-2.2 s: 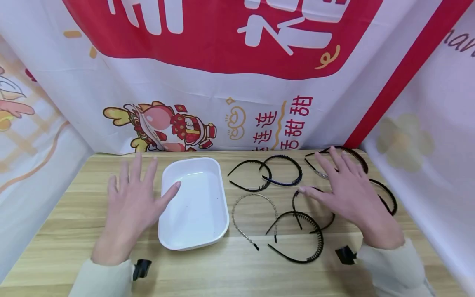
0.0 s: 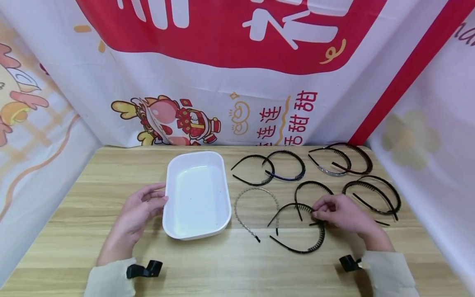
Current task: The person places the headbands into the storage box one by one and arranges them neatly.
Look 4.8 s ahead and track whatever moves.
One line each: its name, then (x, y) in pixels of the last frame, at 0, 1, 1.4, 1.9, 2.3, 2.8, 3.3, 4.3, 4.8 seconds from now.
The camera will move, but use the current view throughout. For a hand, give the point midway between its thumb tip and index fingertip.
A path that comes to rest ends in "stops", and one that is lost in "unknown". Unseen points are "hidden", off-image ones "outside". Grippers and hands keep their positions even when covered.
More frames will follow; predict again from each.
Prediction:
black toothed headband: (299, 228) (287, 209) (273, 197) (249, 186) (226, 185) (210, 190) (207, 195) (195, 200) (197, 201)
right hand: (308, 213) (300, 195) (285, 181) (259, 169) (234, 165) (208, 167) (199, 169) (195, 175) (195, 172)

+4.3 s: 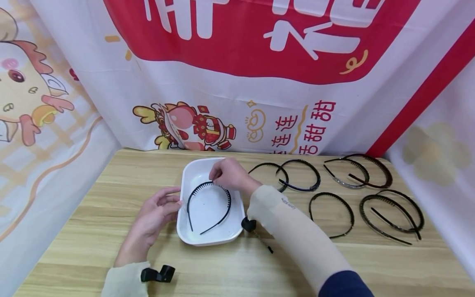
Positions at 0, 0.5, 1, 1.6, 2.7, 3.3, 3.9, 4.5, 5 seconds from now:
thin silver headband: (267, 233) (267, 233) (267, 233) (267, 233) (267, 233) (279, 212) (275, 217) stops
right hand: (209, 181) (210, 178) (213, 174) (231, 173) (282, 196) (280, 206) (283, 208) stops

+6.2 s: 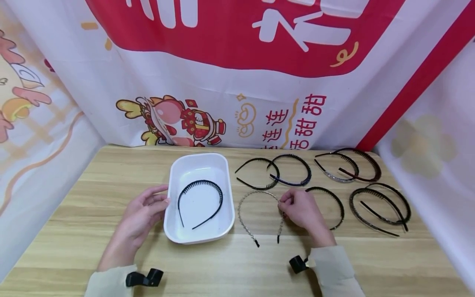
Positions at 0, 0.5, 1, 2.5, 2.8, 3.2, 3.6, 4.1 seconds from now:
thin silver headband: (260, 216) (261, 216) (260, 214) (259, 200) (255, 194) (239, 186) (217, 187) (202, 194)
right hand: (277, 204) (278, 204) (277, 201) (277, 192) (272, 186) (257, 176) (235, 174) (221, 177)

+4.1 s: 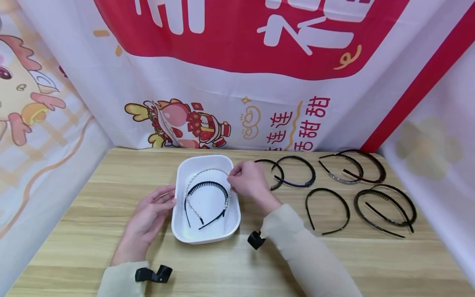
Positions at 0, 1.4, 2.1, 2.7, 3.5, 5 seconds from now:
right hand: (226, 179) (222, 187) (222, 187) (221, 185) (214, 180) (287, 193)

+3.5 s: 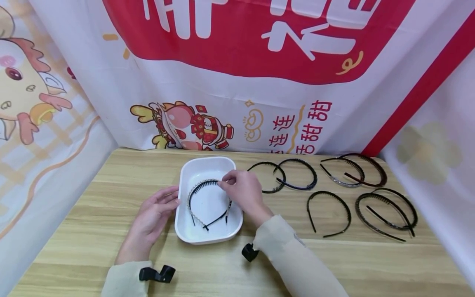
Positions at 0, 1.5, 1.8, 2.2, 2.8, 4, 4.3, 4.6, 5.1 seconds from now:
right hand: (217, 182) (289, 195) (308, 198) (332, 205) (343, 213) stops

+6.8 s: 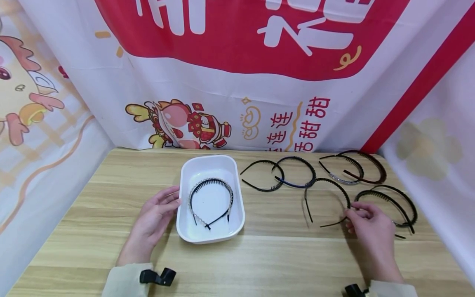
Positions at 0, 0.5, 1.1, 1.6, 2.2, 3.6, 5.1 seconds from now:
slim black headband: (327, 202) (321, 200) (289, 193) (262, 189) (238, 188) (210, 197) (210, 200)
right hand: (344, 207) (336, 203) (306, 190) (279, 184) (255, 181) (221, 179) (221, 181)

